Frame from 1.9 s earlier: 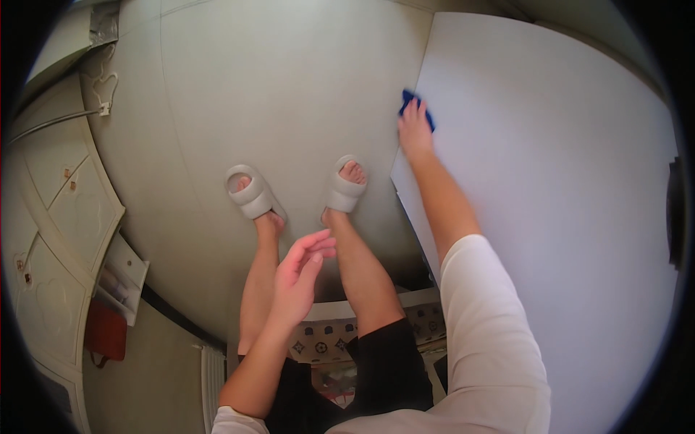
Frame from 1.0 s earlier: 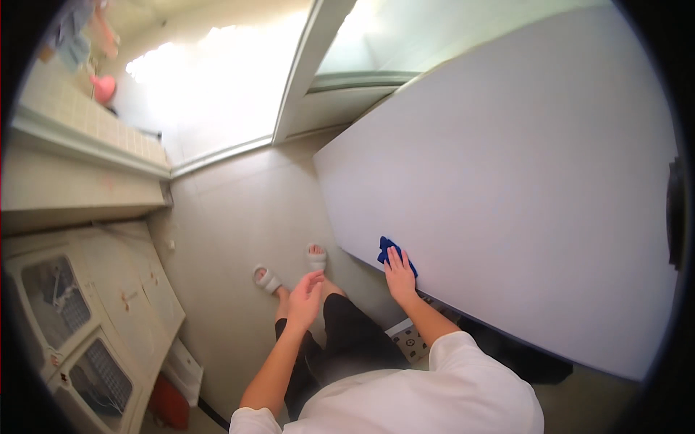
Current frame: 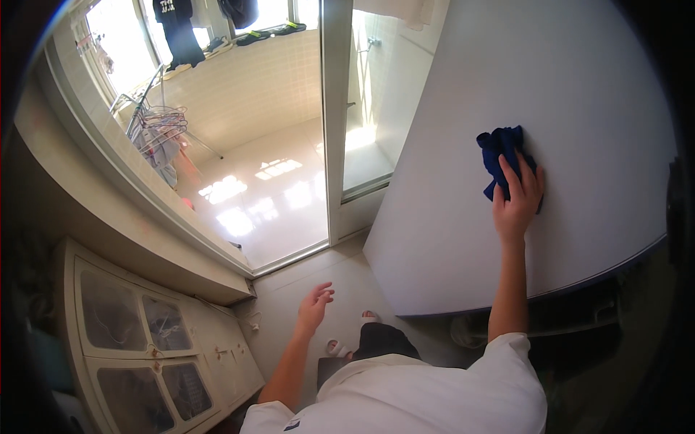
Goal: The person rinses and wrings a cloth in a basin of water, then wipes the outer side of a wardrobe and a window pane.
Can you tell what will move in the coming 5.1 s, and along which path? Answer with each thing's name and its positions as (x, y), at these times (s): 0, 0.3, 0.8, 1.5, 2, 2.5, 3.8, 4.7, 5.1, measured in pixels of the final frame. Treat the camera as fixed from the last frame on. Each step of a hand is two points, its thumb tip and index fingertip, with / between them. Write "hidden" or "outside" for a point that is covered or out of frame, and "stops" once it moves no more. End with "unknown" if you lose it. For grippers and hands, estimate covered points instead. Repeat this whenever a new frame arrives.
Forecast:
dark blue cloth: (507, 163) (428, 189) (339, 195) (286, 158) (309, 167) (341, 162) (368, 136) (369, 108) (384, 106)
sliding glass door: (375, 92) (375, 92) (375, 92) (375, 92) (375, 92) (375, 92) (279, 45) (249, 68) (231, 64)
left hand: (327, 292)/(330, 283) (307, 260)/(309, 249) (321, 185)/(331, 185) (271, 148)/(283, 151) (271, 144)/(296, 134) (339, 100)/(326, 67) (244, 130)/(222, 116) (198, 147)/(172, 143) (167, 163)/(145, 162)
right hand: (505, 178)/(504, 155) (454, 183)/(438, 161) (368, 171)/(332, 174) (318, 182)/(326, 166) (314, 165)/(316, 163) (363, 168)/(355, 156) (360, 141)/(368, 135) (359, 107)/(375, 106) (365, 108)/(383, 104)

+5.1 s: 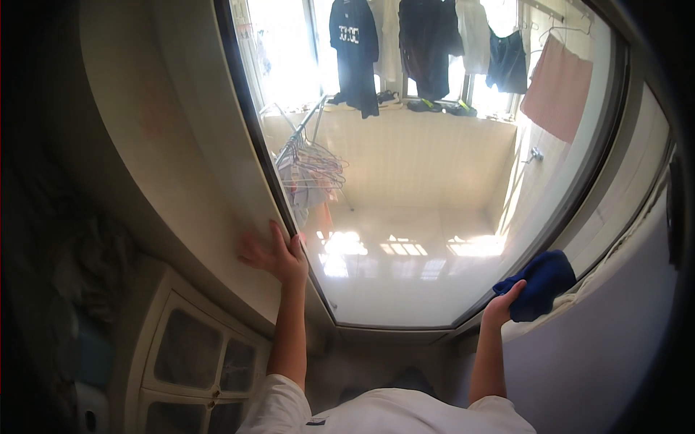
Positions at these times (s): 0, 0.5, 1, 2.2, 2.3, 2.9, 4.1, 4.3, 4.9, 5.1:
dark blue cloth: (538, 285) (574, 120) outside (311, 49) (277, 98) (594, 133) (566, 182) (484, 163) (486, 218) (543, 228)
left hand: (296, 235)/(271, 221) (288, 228)/(261, 211) (307, 222)/(275, 203) (296, 226)/(268, 205) (295, 228)/(267, 205) (293, 231)/(261, 206) (294, 237)/(259, 207) (296, 243)/(260, 208) unknown
right hand: (522, 281)/(538, 279) (539, 121)/(592, 107) (255, 28)/outside (286, 100)/(261, 51) (254, 145)/(229, 101) (566, 138)/(593, 116) (534, 181)/(566, 160) (442, 175)/(467, 140) (454, 227)/(468, 203) (514, 229)/(550, 214)

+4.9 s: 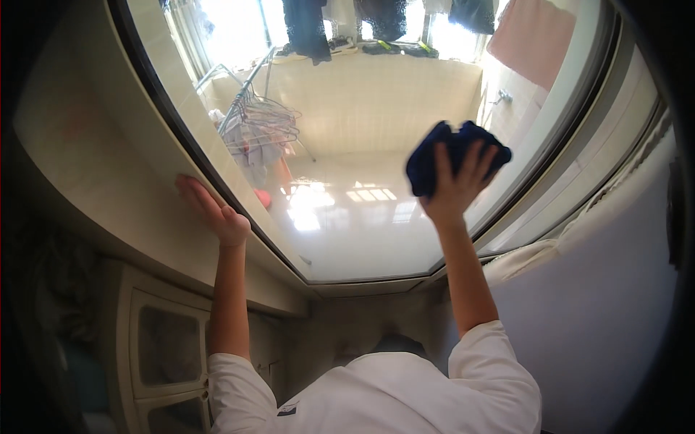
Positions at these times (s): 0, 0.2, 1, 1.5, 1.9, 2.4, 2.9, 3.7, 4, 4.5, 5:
dark blue cloth: (455, 158) (522, 170) (388, 206) (386, 211) (279, 215) (262, 96) (328, 234) (187, 112) (145, 32) hidden hidden
right hand: (418, 170)/(432, 142) (488, 171)/(529, 156) (363, 226)/(357, 203) (350, 232)/(360, 205) (272, 243)/(256, 223) (262, 120)/(242, 86) (328, 246)/(312, 231) (192, 98)/(150, 105) (152, 75)/(110, 56) unknown

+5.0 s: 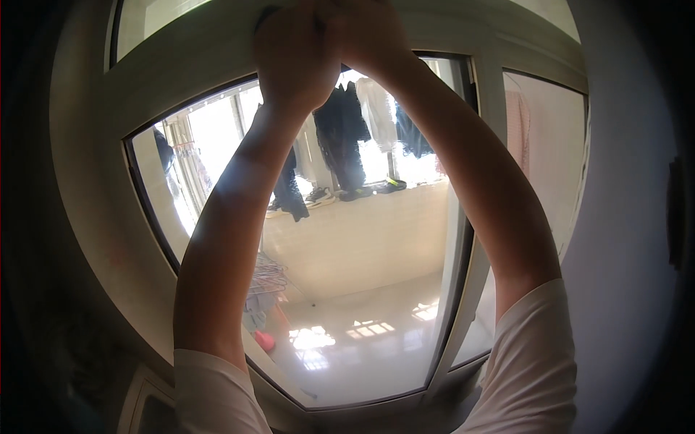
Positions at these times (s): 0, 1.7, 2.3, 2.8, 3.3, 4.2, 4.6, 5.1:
dark blue cloth: (309, 27) (397, 243) (386, 362) (303, 258) (362, 379) (369, 377) (301, 377) (340, 370)
left hand: (345, 10)/outside (416, 280)/(386, 244) (398, 375)/(379, 359) (331, 298)/(284, 263) (374, 388)/(348, 378) (374, 384)/(352, 384) (297, 389)/(289, 384) (341, 374)/(324, 372)
right hand: (322, 27)/(323, 15) (391, 265)/(385, 238) (384, 376)/(378, 361) (302, 286)/(291, 262) (364, 386)/(351, 379) (367, 385)/(348, 381) (307, 391)/(291, 386) (339, 379)/(324, 374)

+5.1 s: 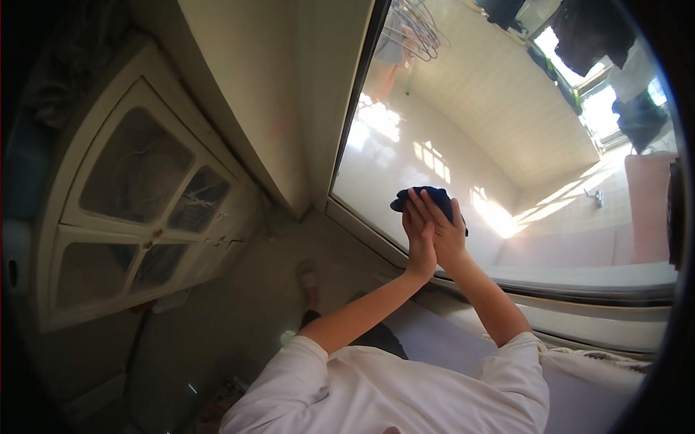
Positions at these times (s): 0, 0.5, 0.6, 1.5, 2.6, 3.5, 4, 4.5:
dark blue cloth: (430, 209) (370, 158) (368, 165) (452, 270) (421, 257) (396, 243) (343, 201) (403, 253)
left hand: (427, 215)/(407, 191) (362, 170)/(347, 150) (357, 174)/(347, 157) (441, 267)/(442, 260) (402, 247)/(414, 248) (383, 241)/(394, 237) (331, 199)/(341, 195) (398, 250)/(401, 244)
right hand: (418, 218)/(410, 198) (359, 174)/(351, 156) (360, 181)/(350, 163) (448, 278)/(443, 265) (416, 268)/(408, 253) (395, 256)/(388, 242) (342, 219)/(335, 204) (405, 270)/(400, 258)

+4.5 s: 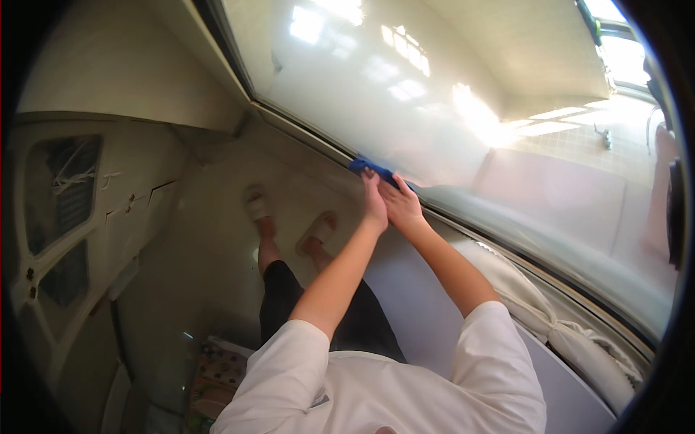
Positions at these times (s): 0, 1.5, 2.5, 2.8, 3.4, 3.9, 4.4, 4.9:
dark blue cloth: (377, 174) (601, 298) hidden hidden hidden hidden hidden hidden
left hand: (370, 171)/(373, 160) (560, 341)/(600, 327) unknown
right hand: (381, 198)/(373, 180) (592, 293)/(596, 304) unknown

